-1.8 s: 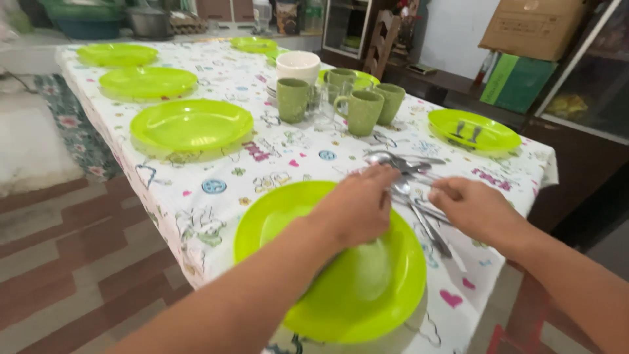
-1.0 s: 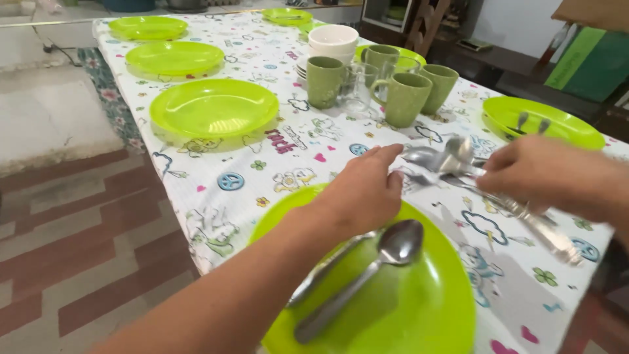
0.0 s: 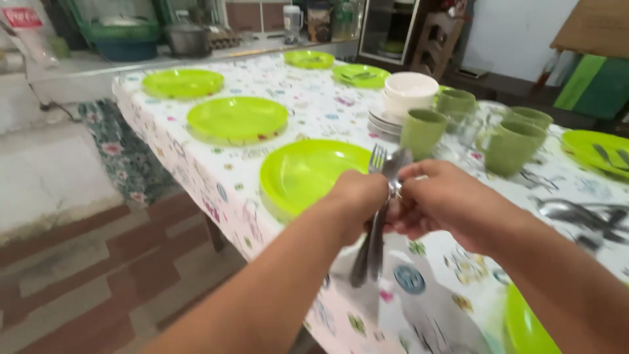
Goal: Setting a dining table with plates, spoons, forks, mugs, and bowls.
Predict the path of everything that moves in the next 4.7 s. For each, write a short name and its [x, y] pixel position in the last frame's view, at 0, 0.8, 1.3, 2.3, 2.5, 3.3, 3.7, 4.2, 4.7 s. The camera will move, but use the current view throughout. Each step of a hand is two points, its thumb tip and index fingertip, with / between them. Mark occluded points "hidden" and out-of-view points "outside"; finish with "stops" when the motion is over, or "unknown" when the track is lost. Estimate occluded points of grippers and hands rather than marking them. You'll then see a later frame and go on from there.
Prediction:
steel fork with patterned handle: [371, 214] [333, 161] [324, 183] [325, 188] [328, 179] stops
steel spoon with patterned handle: [384, 211] [377, 173] [346, 191] [340, 191] stops
left hand: [387, 188]/[393, 195] [351, 147]/[346, 154] [333, 173]/[331, 168] [337, 178]/[345, 171] [352, 168]/[366, 153] [533, 220]/[528, 215] [523, 226]/[526, 216] stops
right hand: [400, 186]/[394, 188] [389, 147]/[390, 146] [360, 172]/[380, 159] [337, 186]/[354, 171] [359, 169]/[368, 158] [597, 229]/[593, 212] [600, 224]/[578, 202] [628, 236]/[593, 218] outside

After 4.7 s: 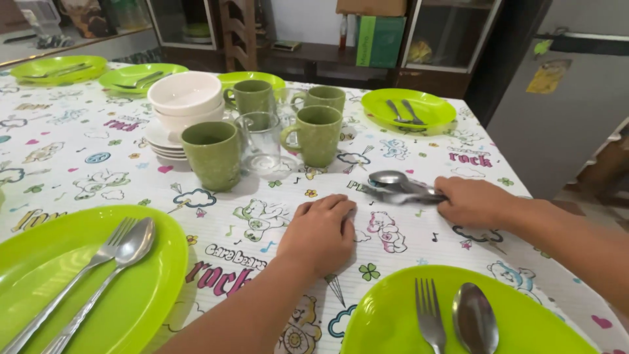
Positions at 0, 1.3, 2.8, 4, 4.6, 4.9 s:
steel fork with plain handle: hidden hidden hidden [37, 160] outside outside
steel spoon with ornate handle: hidden hidden hidden [20, 156] outside outside
steel fork with ornate handle: hidden hidden hidden [78, 165] outside outside
left hand: [347, 223]/[351, 206] outside outside outside outside outside
right hand: [444, 207]/[442, 202] outside [37, 163]/[52, 169] [80, 178]/[100, 179] outside outside

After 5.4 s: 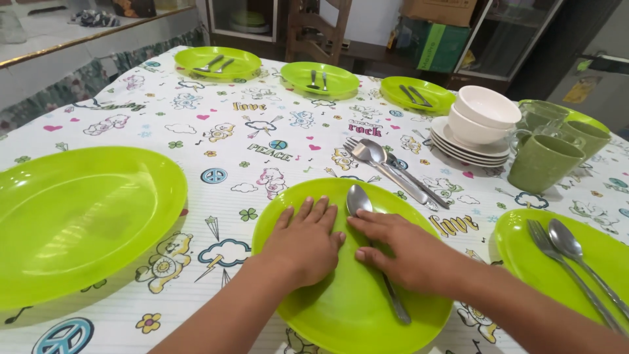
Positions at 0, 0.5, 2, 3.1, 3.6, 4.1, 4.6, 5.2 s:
steel fork with plain handle: [384, 170] [384, 170] [342, 208] [339, 255] stops
left hand: [339, 234]/[332, 205] [339, 236]/[331, 206] [339, 200]/[344, 209] [342, 237]/[337, 214] [342, 237]/[338, 214] [339, 227]/[337, 213] [353, 182]/[355, 174] [339, 176]/[344, 175]
right hand: [359, 256]/[348, 218] [387, 201]/[383, 185] [356, 230]/[361, 221] [359, 239]/[350, 210] [359, 240]/[354, 212] [378, 212]/[373, 191] [409, 179]/[411, 171] [418, 194]/[423, 185]

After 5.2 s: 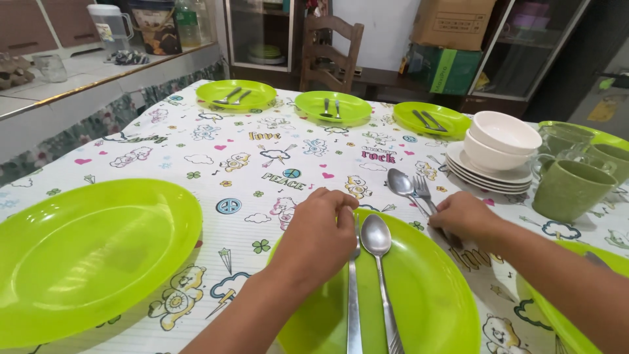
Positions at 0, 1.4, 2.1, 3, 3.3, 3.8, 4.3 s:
steel spoon with ornate handle: [415, 200] [197, 165] [143, 255] [132, 255] [138, 253] [137, 246] [133, 243]
steel fork with ornate handle: [432, 208] [138, 135] [8, 191] [60, 251] [68, 249] [107, 244] [117, 244]
left hand: [347, 207]/[352, 205] [218, 151]/[237, 171] [157, 246]/[145, 239] [117, 230]/[105, 237] [112, 230]/[131, 204] [120, 240]/[141, 211] [117, 240]/[138, 209]
right hand: [432, 221]/[438, 211] [228, 170]/[234, 163] [151, 215]/[162, 215] [124, 258]/[158, 232] [124, 258]/[158, 222] [123, 253]/[153, 218] [114, 248]/[142, 216]

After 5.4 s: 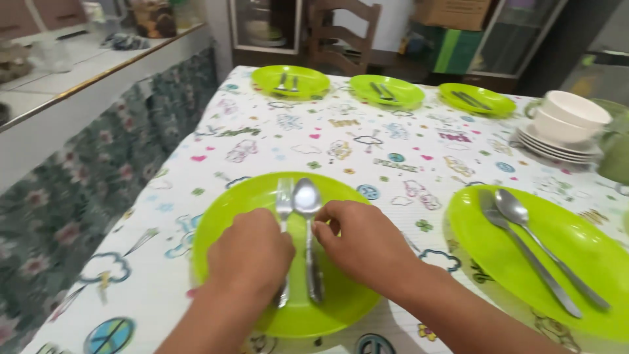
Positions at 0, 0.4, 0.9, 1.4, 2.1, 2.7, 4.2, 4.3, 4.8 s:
steel spoon with ridged handle: [545, 250] [545, 250] [545, 250] [545, 248] [547, 251] [535, 236] stops
steel fork with plain handle: [527, 253] [527, 253] [528, 252] [530, 252] [523, 252] [518, 242] stops
left hand: [281, 238]/[271, 240] [278, 237]/[274, 236] [354, 203]/[347, 210] [526, 246]/[516, 238] [522, 252]/[507, 232] [232, 238]/[212, 219] [55, 297]/[44, 318] [55, 301]/[53, 324] [221, 207]/[216, 186]
right hand: [316, 227]/[320, 221] [309, 226]/[322, 227] [431, 207]/[436, 209] [539, 233]/[532, 217] [529, 235]/[522, 223] [380, 227]/[376, 196] [304, 213]/[301, 182] [310, 215]/[309, 185] [331, 214]/[331, 188]

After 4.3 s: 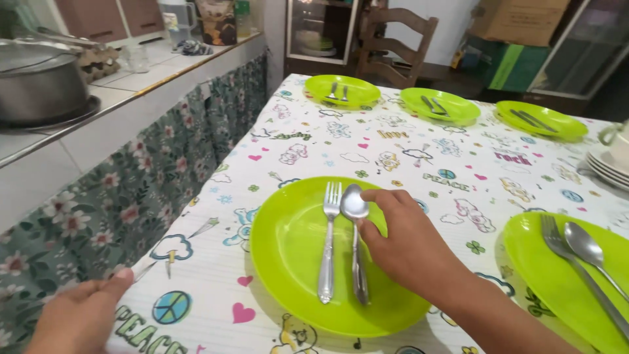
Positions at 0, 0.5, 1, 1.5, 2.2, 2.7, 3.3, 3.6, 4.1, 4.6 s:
steel spoon with ridged handle: [599, 265] [599, 265] [599, 265] [599, 265] outside [622, 298] [601, 257] stops
steel fork with plain handle: [584, 273] [584, 273] [584, 273] [584, 273] [584, 273] [585, 296] [574, 249] stops
left hand: [125, 276]/[120, 295] [278, 208]/[274, 188] [332, 222]/[321, 204] [338, 225]/[328, 205] [593, 300]/[561, 263] [596, 296]/[577, 260] outside outside outside outside
right hand: [362, 226]/[362, 196] [381, 227]/[382, 201] [372, 236]/[371, 213] [360, 241]/[357, 215] [601, 261]/[586, 237] [598, 274]/[583, 251] outside outside outside outside

